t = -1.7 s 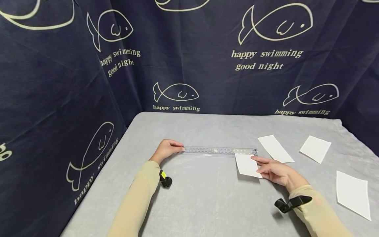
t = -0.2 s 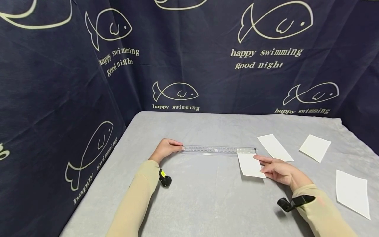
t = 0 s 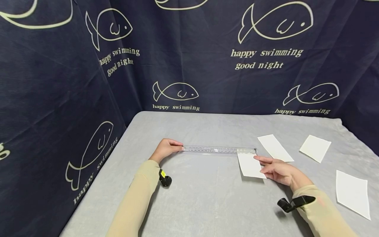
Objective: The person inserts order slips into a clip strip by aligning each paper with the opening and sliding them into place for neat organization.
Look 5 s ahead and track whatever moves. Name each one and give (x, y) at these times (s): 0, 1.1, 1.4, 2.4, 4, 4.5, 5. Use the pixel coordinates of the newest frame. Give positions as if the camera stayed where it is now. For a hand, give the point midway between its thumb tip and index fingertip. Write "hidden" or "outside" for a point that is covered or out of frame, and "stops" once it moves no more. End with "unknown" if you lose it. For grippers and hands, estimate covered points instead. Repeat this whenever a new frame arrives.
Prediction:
right hand: (262, 166) (270, 170) (276, 166) (292, 158) (287, 155) stops

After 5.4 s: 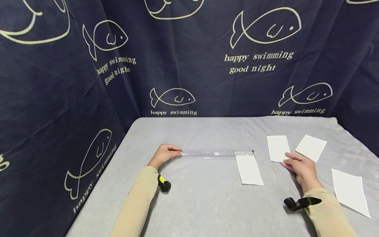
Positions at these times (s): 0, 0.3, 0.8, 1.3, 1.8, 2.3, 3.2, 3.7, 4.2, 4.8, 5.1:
white paper order slip: (279, 148) (282, 147) (281, 146) (279, 145) (274, 145) (268, 145) (260, 146) (253, 147) (248, 148) (242, 150) (240, 150)
right hand: (288, 159) (290, 159) (289, 158) (287, 157) (283, 157) (278, 156) (269, 156) (263, 158) (259, 159) (254, 160) (252, 161)

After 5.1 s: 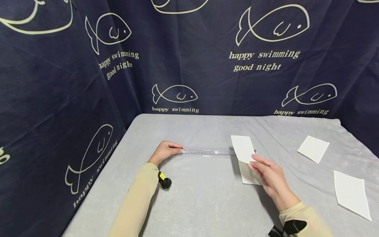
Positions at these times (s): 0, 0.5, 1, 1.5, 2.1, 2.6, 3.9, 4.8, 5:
white paper order slip: (243, 149) (240, 150) (237, 151) (234, 153) (229, 155) (224, 156) (209, 160) (197, 165) (195, 167)
right hand: (255, 161) (252, 162) (249, 163) (246, 164) (241, 166) (235, 166) (220, 171) (208, 177) (206, 177)

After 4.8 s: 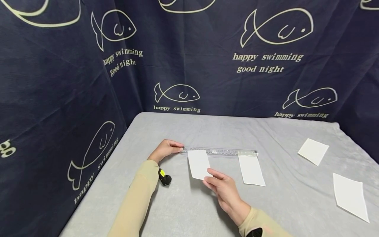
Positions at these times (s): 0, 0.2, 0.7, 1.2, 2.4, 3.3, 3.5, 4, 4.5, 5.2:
white paper order slip: (200, 165) (197, 166) (193, 167) (187, 166) (187, 163) (190, 161) (191, 161) (192, 161) (195, 161) (197, 162)
right hand: (210, 176) (208, 177) (202, 177) (196, 176) (194, 174) (198, 172) (199, 172) (200, 172) (203, 172) (205, 173)

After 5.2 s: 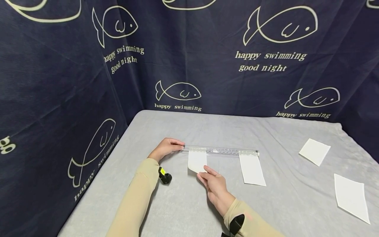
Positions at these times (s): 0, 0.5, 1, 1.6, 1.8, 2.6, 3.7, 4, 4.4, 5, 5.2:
white paper order slip: (198, 161) (200, 160) (202, 161) (204, 161) (205, 160) (205, 160) (207, 160) (207, 160) (209, 159) (211, 160) (212, 160)
right hand: (206, 172) (208, 172) (210, 172) (213, 172) (213, 172) (213, 171) (215, 170) (217, 169) (219, 169) (222, 170) (223, 170)

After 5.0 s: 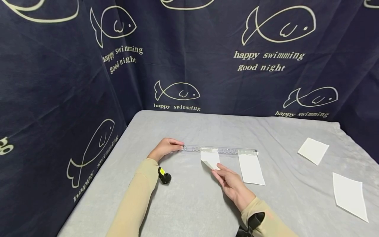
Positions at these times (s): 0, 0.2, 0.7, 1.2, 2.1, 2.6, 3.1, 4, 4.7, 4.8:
white paper order slip: (210, 159) (211, 159) (214, 159) (215, 159) (220, 160) (222, 160) (224, 160) (228, 160) stops
right hand: (221, 169) (222, 169) (225, 169) (226, 169) (231, 170) (233, 170) (236, 170) (239, 171) stops

